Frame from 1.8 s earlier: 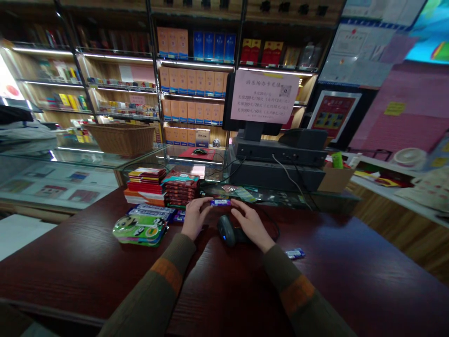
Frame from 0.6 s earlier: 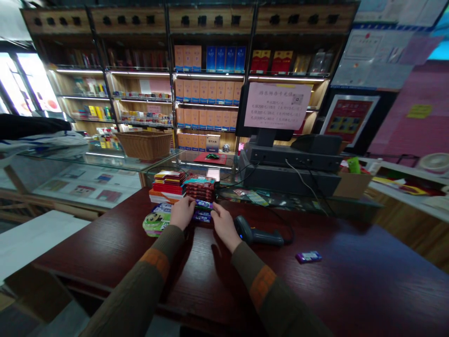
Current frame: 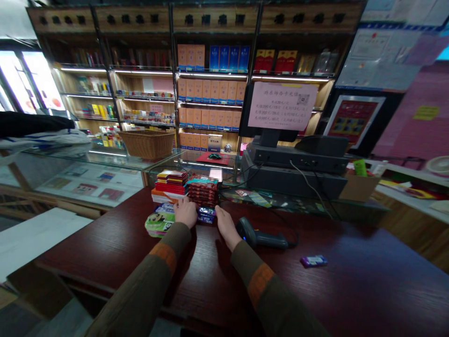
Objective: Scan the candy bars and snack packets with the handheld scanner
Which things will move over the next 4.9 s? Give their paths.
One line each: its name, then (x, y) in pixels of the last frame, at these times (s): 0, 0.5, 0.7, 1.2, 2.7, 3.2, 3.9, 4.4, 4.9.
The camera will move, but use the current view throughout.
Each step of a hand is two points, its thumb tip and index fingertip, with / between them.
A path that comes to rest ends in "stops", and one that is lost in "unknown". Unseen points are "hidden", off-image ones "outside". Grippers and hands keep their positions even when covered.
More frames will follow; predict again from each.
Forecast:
purple candy bar: (314, 261) (314, 261) (314, 261) (314, 261) (314, 261) (314, 261) (321, 253) (317, 241) (301, 221)
left hand: (192, 209)/(197, 209) (193, 209)/(196, 210) (193, 209)/(196, 211) (192, 211)/(196, 212) (258, 209)/(259, 207) (294, 229)/(295, 227) (317, 254)/(317, 244) (310, 235)/(310, 231) (292, 226)/(294, 215)
right hand: (216, 205)/(208, 210) (214, 203)/(207, 208) (215, 204)/(208, 206) (214, 206)/(208, 208) (282, 211)/(275, 208) (313, 227)/(304, 223) (328, 237)/(318, 232) (322, 244)/(316, 233) (311, 225)/(306, 218)

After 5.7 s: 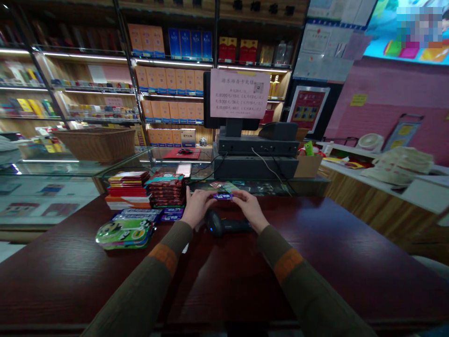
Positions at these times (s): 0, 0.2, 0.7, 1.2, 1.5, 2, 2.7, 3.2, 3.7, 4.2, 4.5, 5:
purple candy bar: (223, 197) (218, 196) (207, 199) (199, 202) (197, 203) (195, 203) (194, 202) (193, 201) (193, 202) (193, 200) (193, 199) (184, 198)
left hand: (215, 198)/(217, 194) (209, 198)/(212, 194) (201, 203)/(203, 199) (192, 206)/(194, 203) (190, 207)/(191, 203) (189, 207)/(190, 203) (186, 206)/(187, 202) (186, 206)/(187, 202) (185, 206)/(187, 201) (185, 205)/(186, 199) (184, 204)/(185, 198) (177, 201)/(175, 198)
right hand: (232, 198)/(231, 192) (226, 198)/(225, 192) (216, 198)/(215, 193) (221, 205)/(217, 200) (223, 221)/(220, 213) (225, 236)/(222, 222) (221, 232)/(220, 218) (222, 233)/(220, 217) (228, 229)/(226, 214) (220, 202)/(215, 195) (206, 201)/(202, 194) (195, 202)/(193, 191)

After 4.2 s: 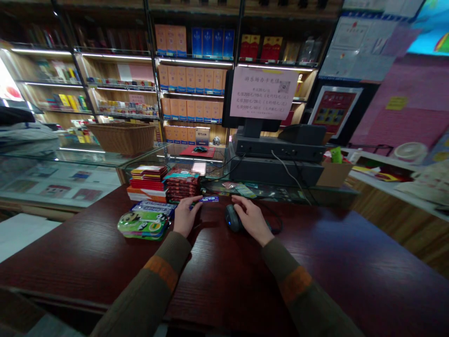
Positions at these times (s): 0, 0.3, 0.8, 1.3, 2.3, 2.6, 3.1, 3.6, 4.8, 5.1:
purple candy bar: (209, 198) (210, 198) (202, 195) (189, 199) (186, 209) (186, 209) (186, 210) (189, 210) (184, 209) (184, 209)
left hand: (200, 202)/(201, 197) (199, 202)/(201, 196) (194, 198)/(192, 194) (177, 200)/(180, 192) (172, 215)/(179, 199) (172, 214)/(178, 199) (170, 214)/(177, 199) (175, 212)/(182, 197) (203, 205)/(210, 197) (209, 204)/(216, 196)
right hand: (236, 204)/(231, 196) (221, 201)/(218, 193) (211, 201)/(209, 190) (194, 205)/(196, 192) (189, 222)/(193, 204) (189, 223)/(193, 203) (190, 223)/(194, 204) (194, 219)/(194, 202) (249, 205)/(245, 193) (261, 207)/(257, 197)

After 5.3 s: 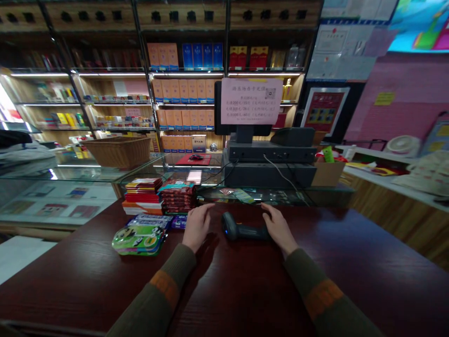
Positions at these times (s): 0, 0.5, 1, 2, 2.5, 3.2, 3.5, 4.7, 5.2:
black handheld barcode scanner: (239, 229) (239, 229) (239, 229) (239, 229) (239, 229) (239, 229) (239, 229) (240, 230) (224, 245)
left hand: (207, 213)/(214, 205) (212, 212)/(216, 207) (211, 220)/(217, 217) (210, 221)/(217, 217) (210, 216)/(216, 210) (195, 170)/(196, 172) (198, 174)/(197, 176) (207, 217)/(214, 219) (195, 209)/(203, 212)
right hand: (265, 213)/(260, 204) (267, 210)/(265, 204) (260, 217)/(256, 216) (268, 214)/(263, 216) (270, 212)/(265, 215) (272, 211)/(265, 214) (272, 211)/(265, 214) (250, 241)/(247, 224) (235, 257)/(229, 240)

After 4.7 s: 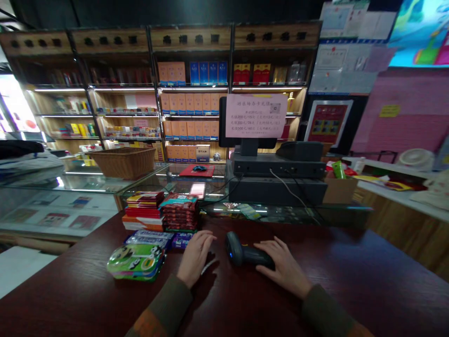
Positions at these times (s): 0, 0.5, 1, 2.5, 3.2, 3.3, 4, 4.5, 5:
black handheld barcode scanner: (246, 253) (229, 271) (225, 273) stops
red and teal snack packet: (179, 200) (179, 200) (179, 200) (181, 201) (180, 202) (181, 202) (200, 200) (223, 211) (226, 220)
left hand: (210, 237)/(217, 240) (198, 229)/(206, 231) (157, 219)/(162, 213) (163, 202)/(164, 200) (165, 203)/(168, 199) (165, 202)/(169, 199) (183, 207)/(191, 197) (205, 220)/(209, 209) (210, 222)/(210, 222)
right hand: (257, 267)/(253, 246) (241, 288)/(234, 266) (237, 274)/(232, 261) (192, 211)/(191, 200) (192, 213)/(191, 200) (192, 213)/(191, 200) (214, 211)/(210, 198) (240, 219)/(237, 212) (244, 222)/(243, 221)

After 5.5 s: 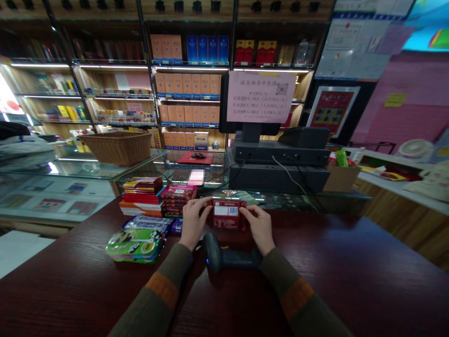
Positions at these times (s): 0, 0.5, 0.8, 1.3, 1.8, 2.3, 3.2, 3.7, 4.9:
black handheld barcode scanner: (225, 256) (225, 256) (225, 256) (225, 256) (225, 256) (227, 251) (247, 236) (236, 251) (233, 255)
red and teal snack packet: (227, 213) (227, 211) (226, 211) (221, 211) (212, 207) (212, 209) (213, 208) (212, 208) (220, 210)
left hand: (209, 206)/(210, 197) (216, 223)/(214, 191) (214, 222)/(214, 193) (209, 221)/(212, 197) (200, 219)/(200, 194) (200, 221)/(203, 196) (201, 221)/(204, 196) (201, 220)/(203, 196) (206, 220)/(210, 197)
right hand: (241, 208)/(241, 211) (240, 203)/(240, 206) (239, 203)/(239, 206) (238, 206)/(237, 203) (233, 263)/(231, 235) (242, 262)/(229, 241) (259, 249)/(248, 232) (249, 265)/(235, 242) (238, 205)/(235, 201)

